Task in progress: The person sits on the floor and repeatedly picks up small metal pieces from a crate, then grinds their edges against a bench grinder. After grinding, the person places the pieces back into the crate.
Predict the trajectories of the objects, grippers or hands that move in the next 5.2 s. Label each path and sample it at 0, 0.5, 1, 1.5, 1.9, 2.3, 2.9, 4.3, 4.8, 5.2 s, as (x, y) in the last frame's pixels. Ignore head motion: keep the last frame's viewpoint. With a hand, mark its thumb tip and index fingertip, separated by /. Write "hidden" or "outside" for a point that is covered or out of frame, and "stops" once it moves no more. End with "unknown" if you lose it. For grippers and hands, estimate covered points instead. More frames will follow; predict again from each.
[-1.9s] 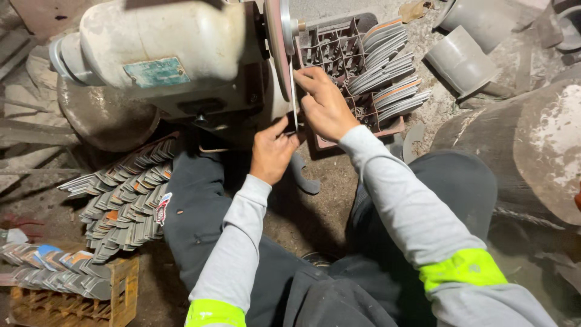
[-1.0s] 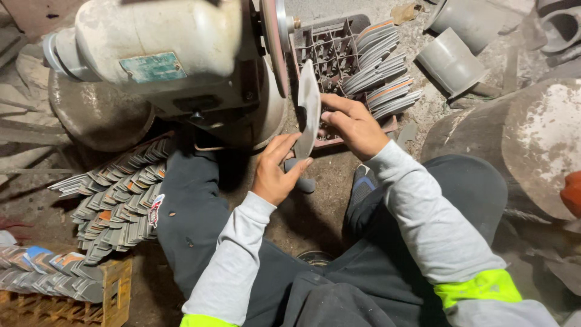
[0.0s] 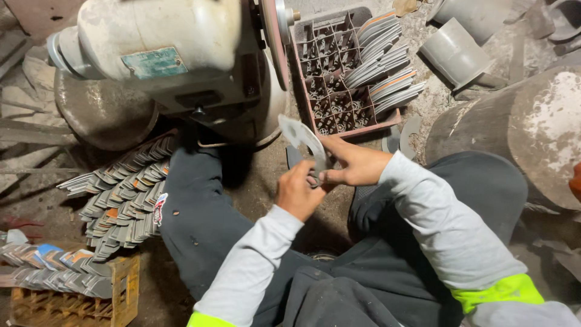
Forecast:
white curved flat metal piece: (307, 142) (305, 122) (290, 93) (290, 127) (292, 99) (285, 132) (286, 93) (295, 83) (290, 96) (309, 125)
left hand: (327, 180)/(317, 163) (316, 161)/(297, 125) (295, 115)/(303, 105) (304, 165)/(278, 137) (304, 132)/(309, 120) (298, 164)/(277, 134) (299, 131)/(302, 114) (303, 119)/(302, 112) (297, 139)/(301, 127) (285, 163)/(282, 135)
right hand: (327, 170)/(311, 140) (326, 116)/(319, 96) (303, 91)/(289, 60) (329, 136)/(307, 116) (304, 98)/(290, 70) (322, 140)/(302, 119) (299, 97)/(284, 69) (309, 88)/(296, 57) (308, 109)/(289, 77) (331, 134)/(317, 114)

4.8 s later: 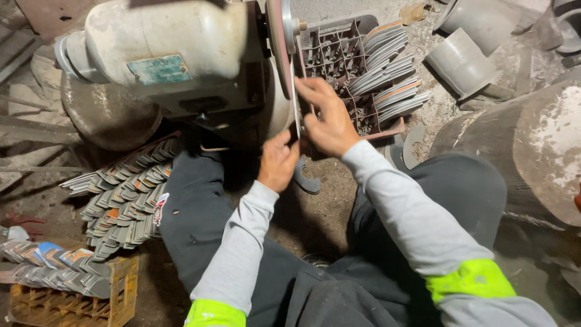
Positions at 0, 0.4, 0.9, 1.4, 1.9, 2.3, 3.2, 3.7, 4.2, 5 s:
white curved flat metal piece: (296, 104) (313, 135) (302, 105) (298, 93) (314, 156) (316, 210) (321, 214) stops
dark grey curved flat metal piece: (303, 180) (303, 180) (303, 180) (303, 180) (303, 180) (303, 180) (316, 157) (303, 99) (301, 111) (300, 92)
left hand: (302, 146)/(306, 134) (288, 171)/(286, 143) (308, 153)/(305, 129) (302, 136)/(308, 119) (302, 185)/(299, 160) (285, 166)/(276, 145) (306, 195)/(315, 170) (310, 138)/(313, 123) (315, 153)/(317, 139) (308, 122)/(308, 115)
right hand: (314, 118)/(296, 85) (336, 143)/(322, 122) (319, 124)/(305, 92) (312, 106)/(299, 70) (324, 162)/(321, 150) (319, 196)/(318, 183) (341, 137)/(331, 130) (314, 104)/(306, 72) (321, 117)/(303, 84) (316, 88)/(303, 56)

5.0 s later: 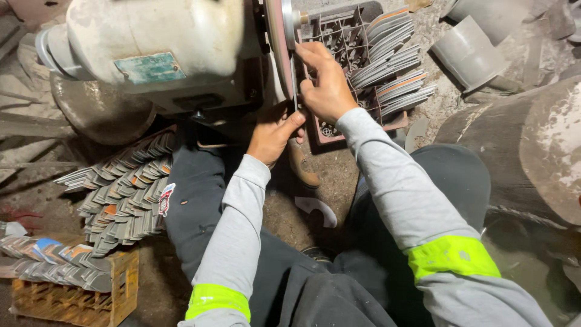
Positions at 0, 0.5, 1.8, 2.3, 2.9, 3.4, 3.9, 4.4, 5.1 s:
dark grey curved flat metal piece: (294, 86) (320, 122) (320, 142) (311, 100) (297, 118) (306, 132) (299, 121) (314, 142) (298, 126)
left hand: (303, 118)/(304, 111) (303, 167)/(290, 134) (347, 195)/(330, 180) (319, 148)/(320, 126) (301, 145)/(312, 130) (316, 179)/(301, 140) (304, 159)/(314, 137) (324, 193)/(305, 147) (306, 157)/(312, 137)
right hand: (311, 82)/(297, 48) (332, 125)/(319, 107) (344, 163)/(331, 139) (321, 108)/(313, 84) (317, 118)/(296, 89) (326, 136)/(311, 119) (314, 122)/(298, 97) (330, 141)/(314, 118) (310, 120)/(297, 95)

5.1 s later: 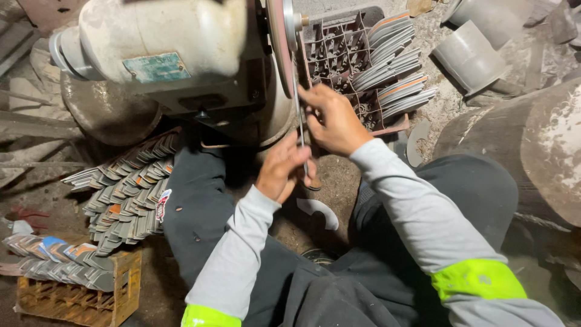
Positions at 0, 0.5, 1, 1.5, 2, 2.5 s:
dark grey curved flat metal piece: (300, 123) (329, 120) (297, 94) (315, 130) (295, 89) (317, 128)
left hand: (308, 151)/(314, 133) (318, 160)/(308, 131) (300, 130)/(305, 116) (301, 174)/(295, 145) (302, 117)/(302, 104) (308, 174)/(302, 145)
right hand: (312, 116)/(299, 91) (333, 104)/(331, 98) (316, 93)/(296, 60) (332, 133)/(317, 116) (311, 85)/(296, 53) (327, 139)/(310, 121)

